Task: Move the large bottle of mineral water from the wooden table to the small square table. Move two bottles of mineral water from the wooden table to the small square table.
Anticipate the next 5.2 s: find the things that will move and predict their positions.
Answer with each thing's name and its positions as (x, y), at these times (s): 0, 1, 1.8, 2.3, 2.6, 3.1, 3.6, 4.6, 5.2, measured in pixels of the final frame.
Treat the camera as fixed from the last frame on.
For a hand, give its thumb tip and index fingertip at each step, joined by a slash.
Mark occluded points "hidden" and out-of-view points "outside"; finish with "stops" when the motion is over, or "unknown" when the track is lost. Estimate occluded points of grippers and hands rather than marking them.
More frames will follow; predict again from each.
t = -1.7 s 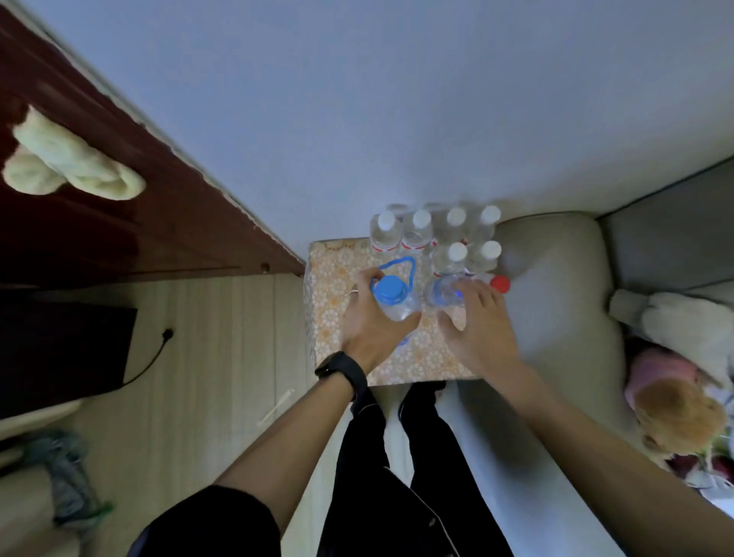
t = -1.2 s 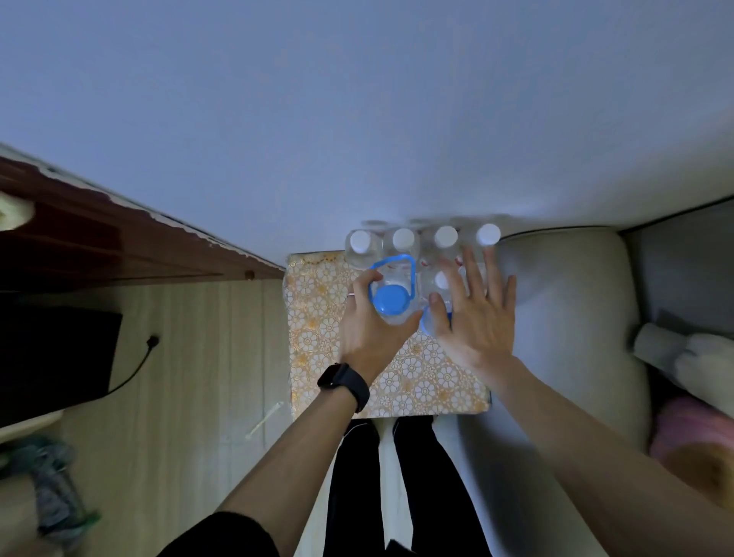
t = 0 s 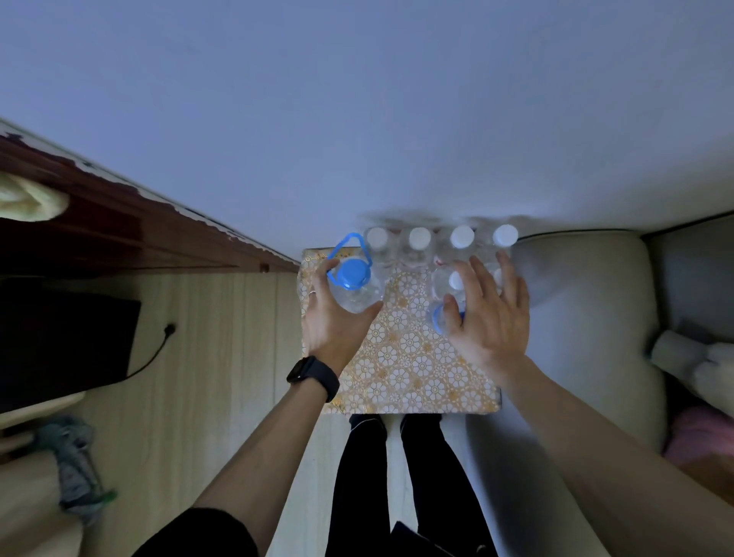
large water bottle with blue cap and handle: (357, 284) (326, 251) (323, 266) (323, 266) (323, 266) hidden hidden hidden hidden
left hand: (381, 299)/(334, 262) (355, 276)/(299, 233) (231, 426)/(215, 342) outside unknown
right hand: (452, 298)/(461, 271) (442, 301)/(463, 268) (471, 388)/(455, 364) outside unknown

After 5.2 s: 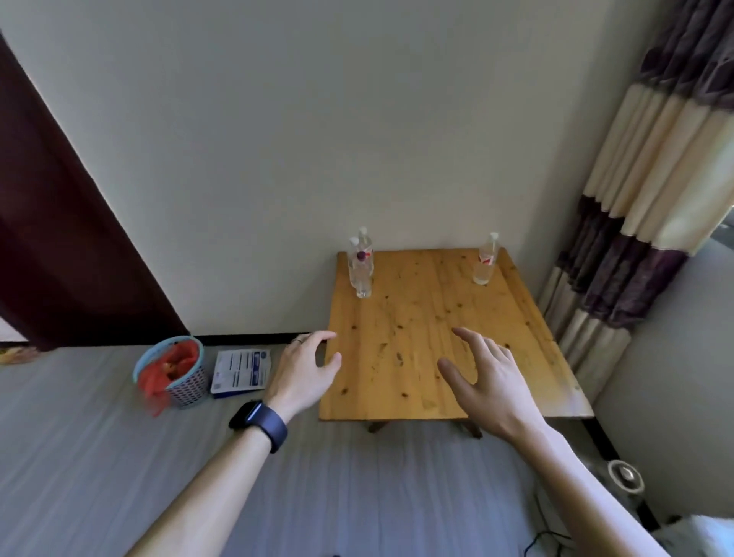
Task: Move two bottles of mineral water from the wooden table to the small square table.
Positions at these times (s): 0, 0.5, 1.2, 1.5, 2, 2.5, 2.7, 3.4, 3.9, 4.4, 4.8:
clear bottle with purple cap: (362, 276) (362, 276) (362, 276) (362, 276) (374, 282) (373, 288) (375, 298) (419, 420) outside hidden hidden
white-capped water bottle with red label: (353, 263) (353, 263) (353, 263) (354, 261) (347, 275) (353, 288) (361, 287) (408, 366) outside hidden hidden
left hand: (338, 351)/(336, 333) (323, 273)/(323, 267) (349, 249)/(341, 244) (364, 245)/(354, 247) (349, 257)/(357, 255) (358, 273)/(357, 266) (366, 272)/(361, 268) (414, 350)/(418, 346) outside unknown
right hand: (443, 359)/(455, 325) (395, 279)/(400, 264) (360, 263)/(382, 256) (349, 266)/(372, 260) (360, 273)/(379, 269) (361, 281)/(375, 274) (362, 288)/(378, 285) (401, 395)/(434, 401) outside unknown

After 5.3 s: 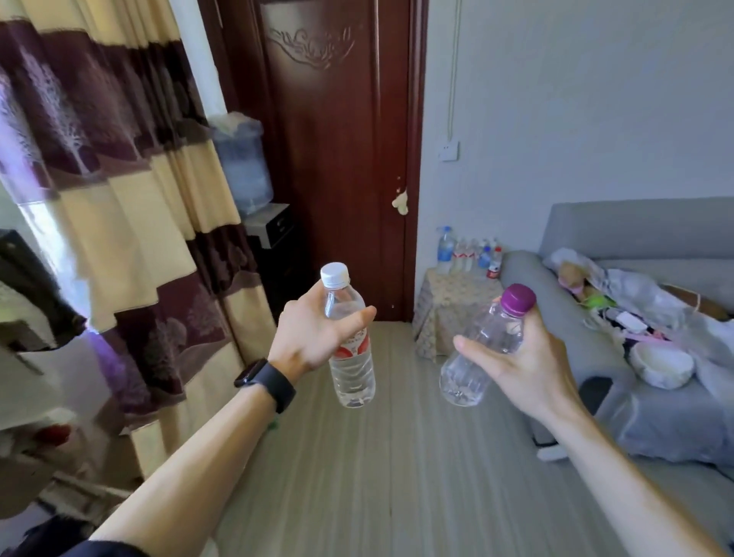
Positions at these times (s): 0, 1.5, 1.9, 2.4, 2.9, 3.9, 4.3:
clear bottle with purple cap: (486, 347) (496, 237) (493, 238) (493, 244) (479, 264) (475, 252) (469, 246)
white-capped water bottle with red label: (347, 336) (456, 233) (461, 234) (465, 239) (461, 253) (461, 246) (461, 243)
left hand: (372, 308)/(355, 306) (461, 229)/(454, 235) (466, 229)/(456, 240) (470, 242)/(459, 247) (467, 261)/(461, 258) (463, 252)/(457, 253) (464, 248)/(460, 248)
right hand: (457, 343)/(486, 320) (487, 236)/(496, 230) (484, 233)/(494, 234) (487, 247)/(493, 244) (473, 266)/(476, 265) (474, 252)/(477, 253) (468, 244)/(473, 244)

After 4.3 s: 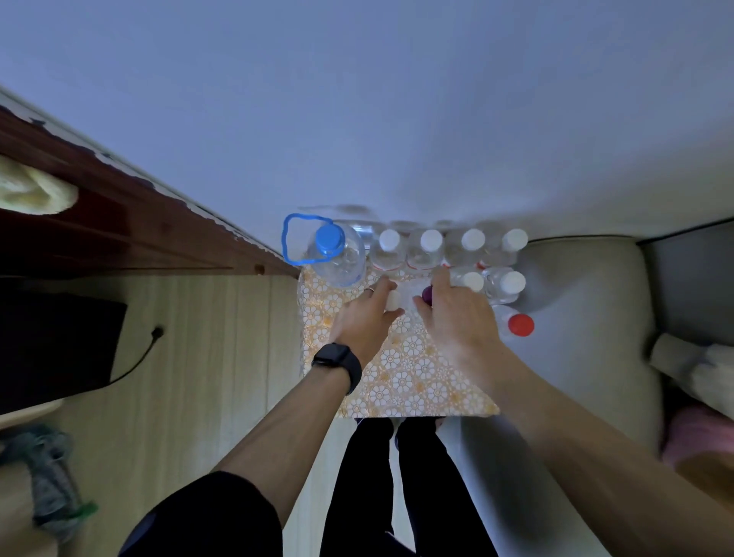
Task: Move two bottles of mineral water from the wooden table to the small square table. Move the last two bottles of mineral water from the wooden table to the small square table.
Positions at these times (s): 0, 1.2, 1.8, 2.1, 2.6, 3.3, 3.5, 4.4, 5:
clear bottle with purple cap: (423, 295) (421, 284) (454, 411) hidden hidden hidden hidden hidden hidden
white-capped water bottle with red label: (391, 294) (390, 284) (394, 412) hidden hidden hidden hidden hidden hidden
left hand: (403, 305)/(391, 284) (392, 296)/(380, 265) (317, 434)/(306, 377) outside unknown
right hand: (418, 289)/(441, 271) (437, 313)/(438, 263) (484, 487)/(467, 438) outside unknown

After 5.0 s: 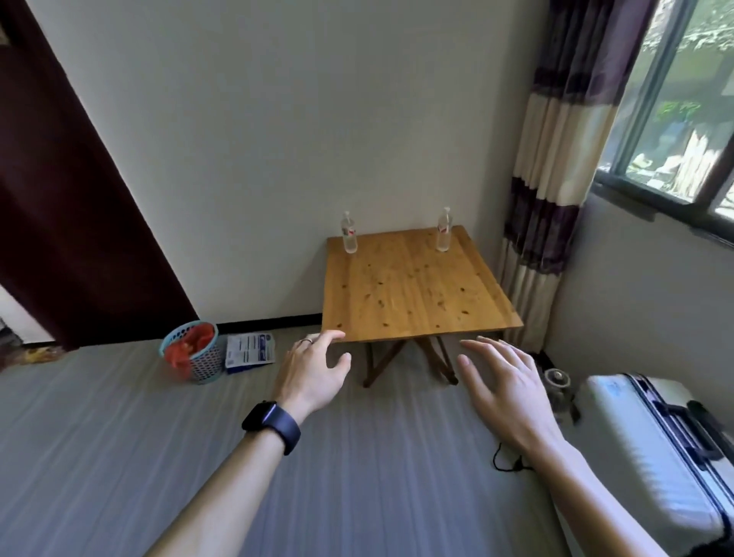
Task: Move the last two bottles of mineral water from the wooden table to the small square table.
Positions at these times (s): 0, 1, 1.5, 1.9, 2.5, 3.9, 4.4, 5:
white-capped water bottle with red label: (349, 233) (349, 233) (349, 233) (349, 233) (353, 234) (418, 232) (398, 246) (437, 262)
white-capped water bottle with red label: (444, 230) (444, 230) (444, 230) (444, 230) (444, 230) (444, 228) (435, 244) (457, 268)
left hand: (348, 355)/(343, 339) (355, 245)/(353, 243) (351, 236)/(347, 236) (351, 235)/(341, 234) (363, 224)/(352, 221) (427, 223)/(423, 220) (407, 231)/(405, 229) (447, 248)/(447, 247)
right hand: (461, 360)/(461, 343) (399, 229)/(401, 228) (378, 232)/(380, 234) (376, 248)/(379, 250) (379, 255)/(383, 250) (437, 222)/(443, 220) (429, 234)/(436, 237) (455, 255)/(467, 262)

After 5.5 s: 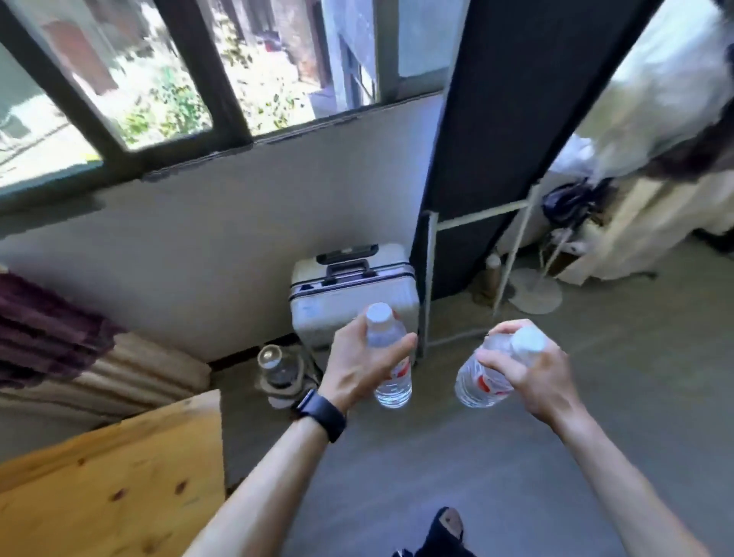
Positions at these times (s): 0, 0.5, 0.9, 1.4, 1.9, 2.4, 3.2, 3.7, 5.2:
white-capped water bottle with red label: (388, 356) (649, 243) outside outside outside outside outside outside outside
white-capped water bottle with red label: (497, 368) outside outside outside outside outside outside outside outside
left hand: (415, 337)/(398, 327) (693, 235)/(683, 221) outside outside outside outside outside outside outside
right hand: (480, 358)/(490, 342) outside outside outside outside outside outside outside outside

